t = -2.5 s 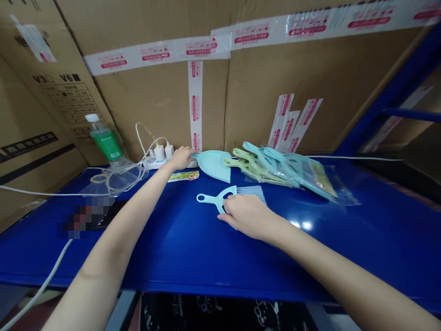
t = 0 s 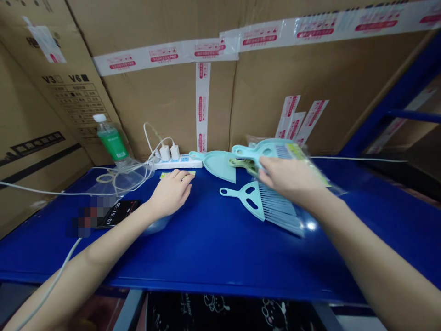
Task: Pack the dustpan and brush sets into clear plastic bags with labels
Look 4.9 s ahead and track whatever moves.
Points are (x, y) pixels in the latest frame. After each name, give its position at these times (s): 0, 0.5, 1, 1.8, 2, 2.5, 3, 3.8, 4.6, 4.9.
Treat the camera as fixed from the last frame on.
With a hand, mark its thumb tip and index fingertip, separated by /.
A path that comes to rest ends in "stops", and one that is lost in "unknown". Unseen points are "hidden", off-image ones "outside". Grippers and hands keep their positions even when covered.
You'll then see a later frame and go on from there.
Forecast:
light blue dustpan: (272, 154) (217, 211) (217, 222) (214, 229) (214, 229) (211, 225) (211, 224) (211, 220) (226, 199) (234, 195)
light blue hand brush: (274, 152) (214, 207) (212, 222) (211, 232) (211, 232) (209, 224) (208, 224) (204, 220) (220, 197) (228, 194)
clear plastic bag: (309, 167) (225, 241) (228, 237) (226, 241) (226, 241) (224, 235) (224, 234) (222, 229) (221, 202) (197, 199)
yellow-green paper label: (303, 158) (242, 205) (236, 213) (227, 213) (218, 199) (179, 176) stops
left hand: (189, 185)/(194, 179) (203, 203)/(200, 196) (193, 209)/(191, 205) (204, 204)/(219, 204) (197, 194)/(198, 196) (162, 178)/(164, 184) (192, 194)/(185, 187) (193, 185)/(193, 190) (208, 216)/(206, 225) (182, 207)/(184, 216)
right hand: (261, 172)/(261, 174) (207, 236)/(210, 235) (233, 206)/(241, 211) (219, 203)/(218, 212) (221, 198)/(217, 203) (230, 203)/(226, 202) (225, 213)/(219, 201) (220, 201)/(222, 171) (232, 186)/(238, 161) (239, 179)/(242, 154)

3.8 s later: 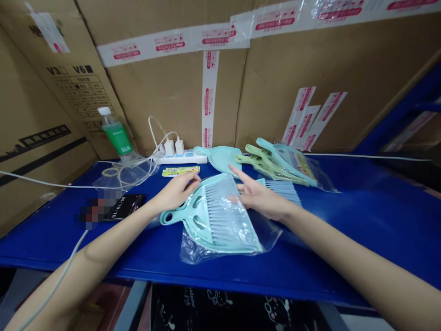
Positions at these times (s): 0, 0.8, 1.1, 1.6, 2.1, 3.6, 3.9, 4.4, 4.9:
light blue dustpan: (216, 216) (233, 195) (242, 191) (248, 196) (251, 202) (250, 209) (247, 206) (231, 173) (224, 159)
light blue hand brush: (210, 216) (227, 193) (235, 190) (240, 196) (244, 202) (248, 207) (243, 204) (261, 184) (268, 194)
clear plastic bag: (229, 225) (230, 198) (205, 194) (145, 169) (128, 170) (133, 170) stops
left hand: (198, 181)/(198, 185) (214, 212)/(211, 221) (187, 202)/(188, 211) (116, 188)/(127, 197) (123, 186)/(131, 193) (215, 213)/(213, 203) (217, 215)/(213, 208) (206, 178)/(205, 171) (200, 153)/(204, 150)
right hand: (226, 197)/(228, 167) (239, 182)/(245, 156) (247, 175)/(250, 149) (249, 178)/(249, 152) (252, 185)/(247, 159) (231, 212)/(240, 215) (233, 224)/(245, 224) (258, 185)/(262, 195) (250, 199)/(252, 207)

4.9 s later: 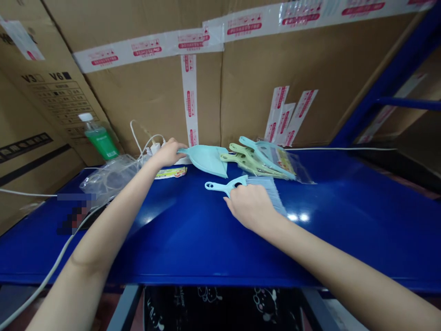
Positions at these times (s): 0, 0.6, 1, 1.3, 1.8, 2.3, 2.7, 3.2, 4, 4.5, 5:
light blue hand brush: (247, 190) (247, 187) (248, 188) (246, 191) (247, 189) (251, 200) (251, 200) (247, 212) stops
light blue dustpan: (269, 157) (269, 157) (269, 157) (269, 157) (269, 157) (263, 150) (265, 152) (262, 154) (255, 146) (216, 177) (207, 200)
light blue hand brush: (272, 155) (272, 155) (272, 155) (272, 155) (272, 155) (265, 147) (268, 149) (264, 151) (258, 142) (215, 175) (204, 200)
clear plastic bag: (294, 166) (294, 166) (294, 166) (294, 166) (294, 166) (284, 157) (277, 149) (270, 152) (261, 151) (218, 187) (213, 209)
yellow-green paper label: (284, 160) (284, 160) (284, 160) (284, 160) (284, 160) hidden hidden hidden (273, 141) (229, 172) (216, 195)
left hand: (184, 155)/(188, 152) (189, 152)/(199, 150) (197, 158)/(204, 159) (221, 199)/(222, 194) (224, 196)/(225, 191) (224, 197)/(225, 190) (210, 202)/(213, 196) (193, 213)/(201, 207) (226, 191)/(224, 189) (192, 196)/(194, 189) (176, 207)/(182, 195)
right hand: (230, 197)/(234, 204) (227, 197)/(238, 196) (228, 199)/(237, 197) (230, 206)/(234, 204) (233, 205)/(237, 202) (259, 160)/(264, 159) (266, 160)/(264, 162) (266, 170)/(268, 171) (265, 161)/(259, 164) (231, 201)/(217, 202) (226, 187)/(231, 194)

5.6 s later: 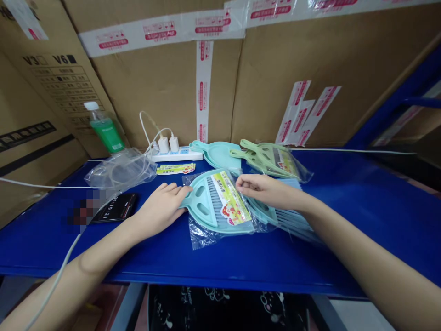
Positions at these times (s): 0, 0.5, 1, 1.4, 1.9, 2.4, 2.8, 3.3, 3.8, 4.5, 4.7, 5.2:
light blue dustpan: (217, 202) (216, 202) (215, 204) (204, 212) (198, 217) (197, 217) (199, 215) (199, 195) (207, 191) (209, 191) (210, 192) (213, 188)
light blue hand brush: (213, 200) (212, 201) (210, 202) (198, 211) (193, 216) (192, 216) (194, 214) (194, 194) (201, 190) (203, 191) (204, 191) (208, 186)
clear plastic bag: (225, 211) (223, 212) (223, 214) (215, 221) (208, 225) (206, 224) (209, 221) (206, 202) (212, 196) (214, 197) (215, 198) (213, 192)
yellow-green paper label: (231, 198) (226, 200) (234, 194) (233, 177) (175, 166) (171, 169) stops
left hand: (182, 206)/(190, 194) (182, 205)/(189, 196) (179, 207)/(186, 196) (168, 206)/(175, 203) (160, 213)/(170, 207) (162, 212)/(173, 209) (162, 206)/(180, 193) (159, 194)/(176, 174) (168, 191)/(181, 174) (170, 192)/(184, 177) (172, 193)/(185, 178) (191, 209)/(194, 212)
right hand: (236, 188)/(240, 194) (230, 198)/(236, 196) (234, 202)/(238, 191) (243, 171)/(241, 173) (190, 163)/(185, 160) (188, 165)/(186, 160) (224, 193)/(224, 193) (220, 192)/(216, 178) (222, 184)/(217, 172) (223, 193)/(214, 176) (222, 197)/(214, 177) (225, 191)/(217, 171)

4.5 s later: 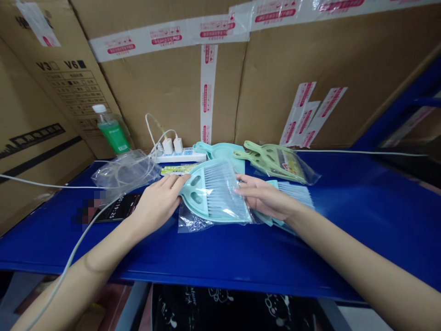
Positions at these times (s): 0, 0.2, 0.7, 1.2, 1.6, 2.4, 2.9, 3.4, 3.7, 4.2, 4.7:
light blue dustpan: (214, 192) (216, 193) (219, 189) (228, 180) (229, 180) (226, 197) (225, 199) (222, 201) (222, 200) (217, 198) (222, 195)
light blue hand brush: (208, 191) (209, 192) (213, 187) (224, 179) (225, 180) (219, 197) (219, 200) (217, 202) (216, 202) (217, 199) (220, 202)
clear plastic bag: (220, 198) (221, 198) (219, 193) (180, 180) (147, 170) (128, 165) (126, 170) (119, 174) stops
left hand: (175, 192)/(189, 178) (177, 194)/(190, 179) (197, 209)/(200, 212) (165, 196)/(167, 210) (108, 171)/(119, 191) (121, 181)/(129, 185) (131, 192)/(138, 187) (154, 184)/(144, 168) (188, 208)/(184, 195) (192, 211)/(187, 210) (194, 211)/(192, 206)
right hand: (229, 193)/(219, 177) (227, 198)/(218, 178) (230, 192)/(222, 172) (239, 183)/(232, 162) (240, 182)/(231, 162) (235, 195)/(226, 173) (237, 197)/(225, 173) (235, 200)/(221, 174) (233, 199)/(225, 173) (224, 203)/(218, 198) (207, 224)/(215, 220)

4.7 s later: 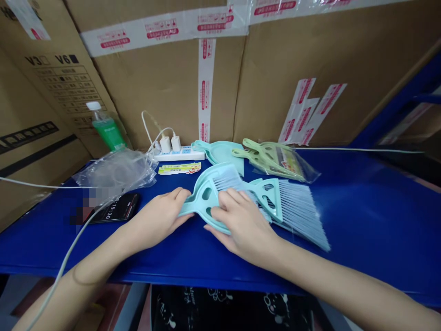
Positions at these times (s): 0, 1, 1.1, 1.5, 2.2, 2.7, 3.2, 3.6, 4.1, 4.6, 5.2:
light blue dustpan: (220, 194) (225, 154) (225, 153) (227, 151) (231, 153) (225, 150) stops
light blue hand brush: (218, 201) (262, 201) (263, 201) (263, 202) (264, 210) stops
bagged green dustpan and brush set: (278, 160) (278, 160) (278, 160) (278, 160) (274, 155) (274, 157) (276, 150) (251, 162) (229, 196) (211, 220) (203, 238)
yellow-green paper label: (289, 161) (289, 161) (289, 161) (289, 161) (290, 159) (290, 157) (293, 150) (270, 162) (249, 195) (260, 175) (193, 167)
left hand: (191, 211)/(190, 205) (196, 146)/(198, 146) (198, 144)/(200, 144) (206, 142)/(209, 141) (210, 144)/(217, 140) (252, 146)/(263, 142) (248, 146)/(250, 144) (218, 164)/(218, 160) (187, 199)/(194, 189) (170, 202)/(180, 197) (165, 213)/(176, 209)
right hand: (205, 224)/(213, 220) (255, 201)/(269, 211) (256, 202)/(271, 211) (259, 199)/(272, 205) (287, 163)/(285, 166) (289, 162)/(289, 162) (308, 150)/(296, 145) (279, 147)/(267, 139) (239, 192)/(235, 165) (254, 172)/(249, 155) (195, 165)/(186, 159)

